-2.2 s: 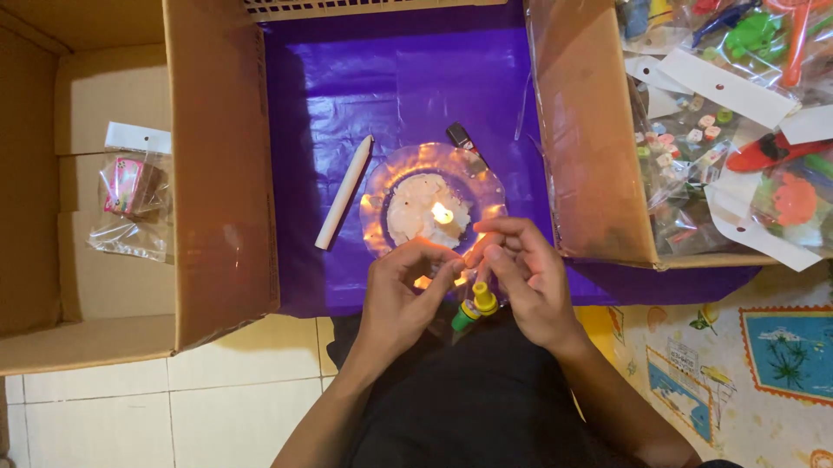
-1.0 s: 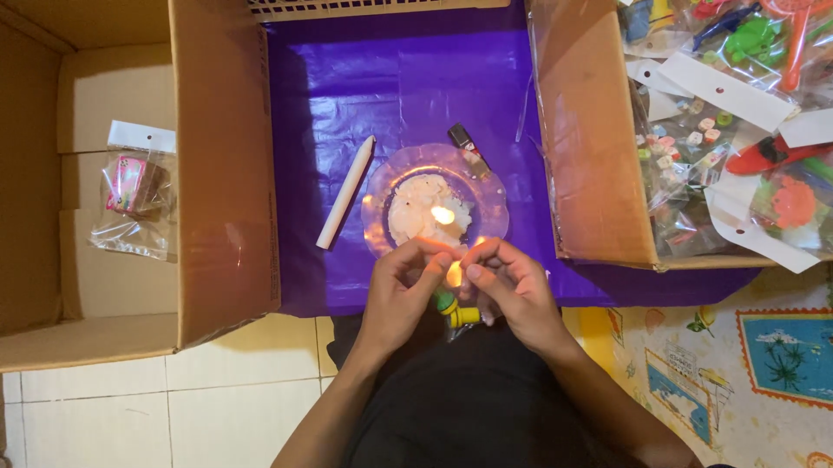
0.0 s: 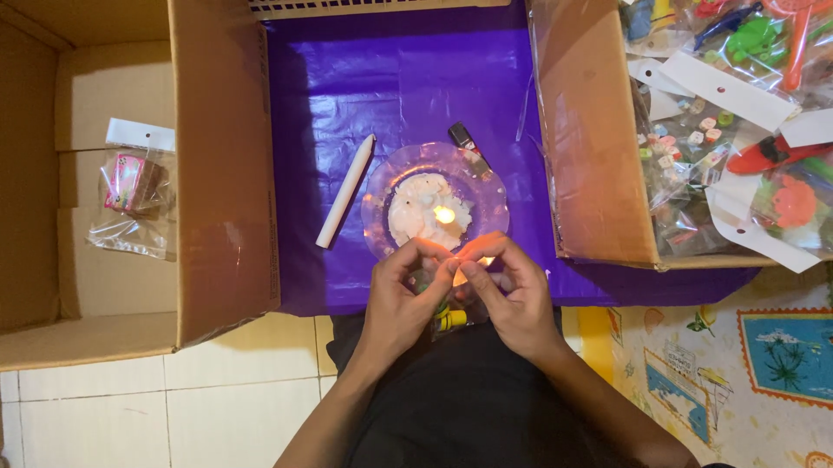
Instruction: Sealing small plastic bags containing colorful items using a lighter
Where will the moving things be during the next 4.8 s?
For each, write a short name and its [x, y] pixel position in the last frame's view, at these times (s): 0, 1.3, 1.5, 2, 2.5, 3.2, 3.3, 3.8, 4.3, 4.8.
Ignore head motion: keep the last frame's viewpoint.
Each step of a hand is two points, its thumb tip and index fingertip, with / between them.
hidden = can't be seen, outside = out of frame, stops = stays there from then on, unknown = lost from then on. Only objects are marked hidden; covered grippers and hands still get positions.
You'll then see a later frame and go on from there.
small clear bag with green and yellow toys: [453, 307] [450, 286] [449, 283] [445, 277] [449, 299] [447, 313] [448, 313] [447, 313] [443, 313] [434, 318]
left hand: [458, 263]/[455, 263] [445, 237]/[447, 240] [444, 235]/[445, 240] [438, 230]/[439, 233] [448, 251]/[447, 253] [452, 285]/[449, 283] [455, 287]/[452, 285] [453, 289]/[450, 287] [446, 287]/[445, 282] [447, 287]/[442, 281]
right hand: [466, 263]/[465, 261] [457, 243]/[452, 245] [457, 241]/[453, 244] [453, 232]/[449, 235] [457, 255]/[452, 257] [460, 280]/[458, 268] [464, 273]/[458, 275] [459, 274]/[458, 281] [463, 275]/[456, 269] [443, 304]/[439, 299]

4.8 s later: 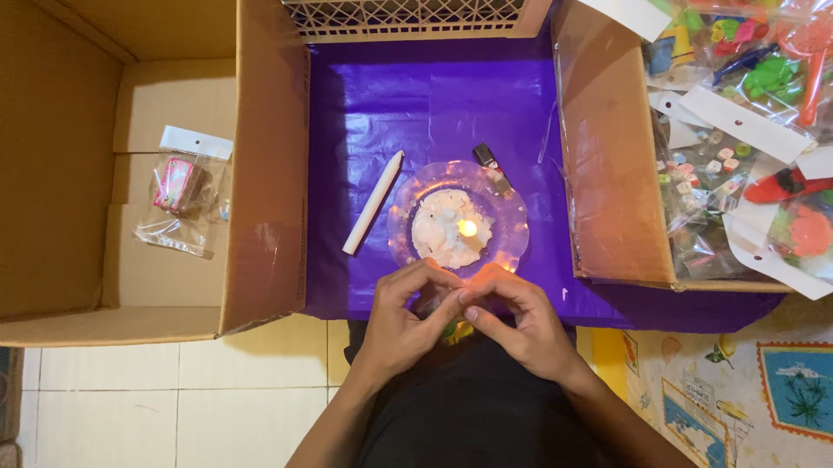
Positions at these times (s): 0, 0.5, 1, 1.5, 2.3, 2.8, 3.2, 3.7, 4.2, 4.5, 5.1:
small clear bag with green and yellow toys: [456, 322] [458, 323] [453, 302] [472, 304] [477, 316] [478, 316] [475, 311] [475, 302] [477, 308] [480, 310] [484, 310]
left hand: [471, 292]/[466, 287] [465, 290]/[465, 290] [444, 282]/[442, 262] [445, 284]/[445, 291] [451, 301]/[449, 306] [453, 300]/[446, 310] [443, 288]/[432, 292] [441, 278]/[436, 279] [447, 287]/[439, 293] [451, 291]/[440, 294] [453, 290]/[439, 292]
right hand: [464, 310]/[460, 305] [466, 312]/[469, 298] [469, 301]/[468, 287] [505, 286]/[498, 292] [497, 268]/[492, 279] [504, 272]/[499, 282] [504, 280]/[500, 285] [507, 270]/[501, 278] [502, 272]/[497, 279] [504, 269]/[500, 276] [511, 267]/[508, 277]

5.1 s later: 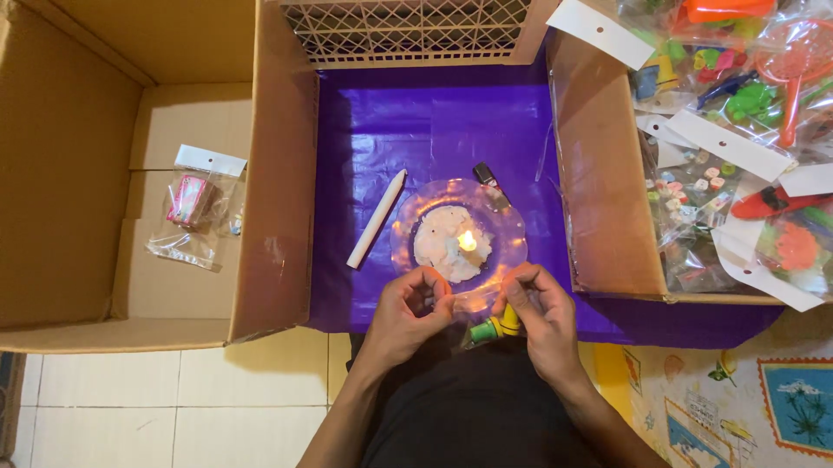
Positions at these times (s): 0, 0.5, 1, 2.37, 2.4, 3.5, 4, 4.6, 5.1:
small clear bag with green and yellow toys: [484, 320] [483, 319] [486, 322] [488, 322] [488, 322] [469, 280] [461, 273] [485, 279] [483, 278]
left hand: [454, 300]/[441, 301] [453, 297]/[441, 304] [456, 300]/[447, 305] [460, 303]/[446, 310] [458, 302]/[445, 310] [437, 246]/[442, 249] [426, 245]/[427, 244] [453, 252]/[452, 253] [449, 253]/[445, 254]
right hand: [510, 278]/[507, 288] [510, 284]/[505, 298] [513, 283]/[510, 294] [511, 281]/[508, 296] [512, 281]/[508, 296] [497, 263]/[499, 267] [493, 248]/[489, 253] [521, 255]/[515, 263] [520, 252]/[512, 262]

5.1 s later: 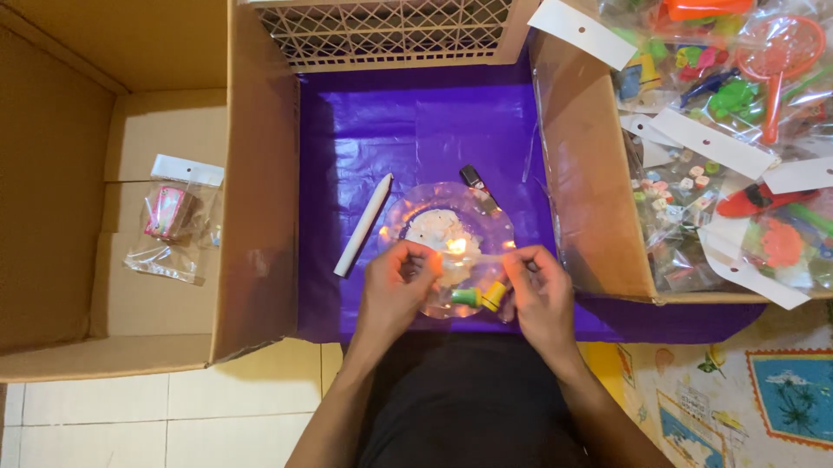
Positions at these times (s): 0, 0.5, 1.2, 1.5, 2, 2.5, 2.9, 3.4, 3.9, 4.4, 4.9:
small clear bag with green and yellow toys: [474, 286] [470, 285] [461, 294] [464, 300] [479, 290] [474, 281] [478, 285] [462, 289] [462, 301] [458, 314] [455, 325]
left hand: [439, 262]/[435, 262] [436, 260]/[434, 262] [423, 272]/[420, 271] [438, 271]/[435, 277] [448, 268]/[448, 264] [439, 255]/[437, 256] [445, 255]/[442, 256] [425, 258]/[427, 262] [444, 269]/[442, 273] [453, 286]/[454, 274] [453, 296]/[442, 293]
right hand: [510, 257]/[503, 268] [510, 257]/[504, 264] [499, 260]/[494, 272] [496, 264]/[492, 275] [514, 260]/[510, 268] [510, 251]/[505, 261] [517, 257]/[511, 266] [502, 262]/[497, 274] [494, 275]/[489, 281] [469, 295]/[475, 277] [474, 311]/[457, 296]

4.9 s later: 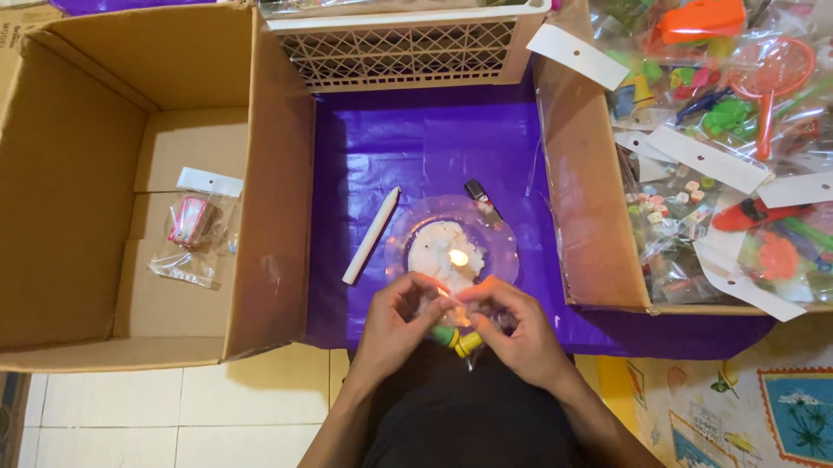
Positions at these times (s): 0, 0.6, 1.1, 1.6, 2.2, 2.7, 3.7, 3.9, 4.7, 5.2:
small clear bag with green and yellow toys: [457, 330] [453, 340] [451, 348] [453, 339] [452, 324] [484, 301] [459, 291] [469, 298] [461, 322] [459, 293]
left hand: [455, 302]/[444, 299] [445, 307]/[451, 307] [453, 309]/[453, 318] [446, 304]/[448, 305] [429, 286]/[430, 294] [449, 278]/[449, 281] [424, 264]/[426, 268] [442, 271]/[442, 271] [442, 293]/[443, 296] [435, 271]/[436, 272]
right hand: [475, 317]/[459, 303] [467, 321]/[475, 318] [460, 322]/[471, 327] [465, 318]/[460, 321] [484, 308]/[481, 314] [523, 280]/[519, 287] [492, 268]/[491, 274] [507, 273]/[503, 277] [476, 298]/[478, 306] [490, 266]/[491, 275]

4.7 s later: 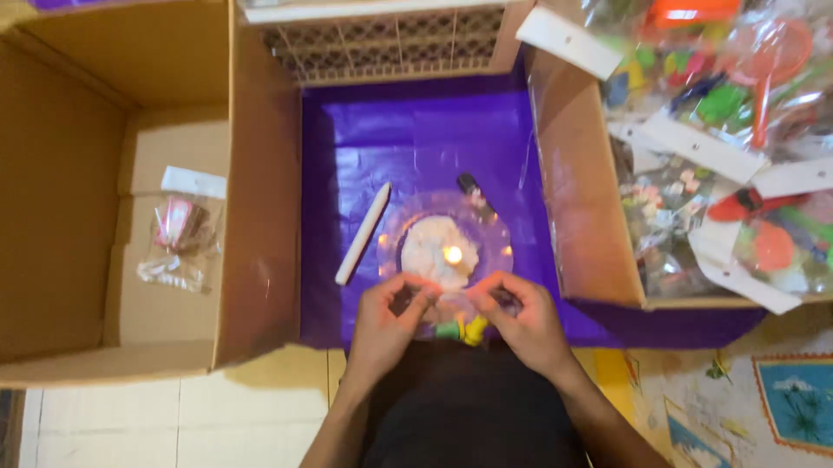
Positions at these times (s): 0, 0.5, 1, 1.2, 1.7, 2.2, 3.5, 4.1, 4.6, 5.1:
small clear bag with green and yellow toys: [456, 320] [453, 290] [445, 286] [464, 290] [464, 289] [454, 297] [487, 316] [481, 276] [465, 296] [443, 295]
left hand: [436, 291]/[438, 294] [428, 269]/[429, 270] [415, 258]/[416, 261] [431, 264]/[433, 265] [431, 266]/[433, 264] [419, 274]/[424, 272] [467, 307]/[469, 310] [450, 272]/[448, 277] [435, 267]/[432, 265] [416, 266]/[415, 269]
right hand: [470, 295]/[472, 303] [484, 263]/[485, 271] [477, 259]/[477, 264] [501, 265]/[500, 270] [498, 263]/[496, 268] [492, 267]/[487, 270] [498, 277]/[495, 286] [489, 233]/[491, 244] [501, 270]/[497, 277] [477, 267]/[472, 279]

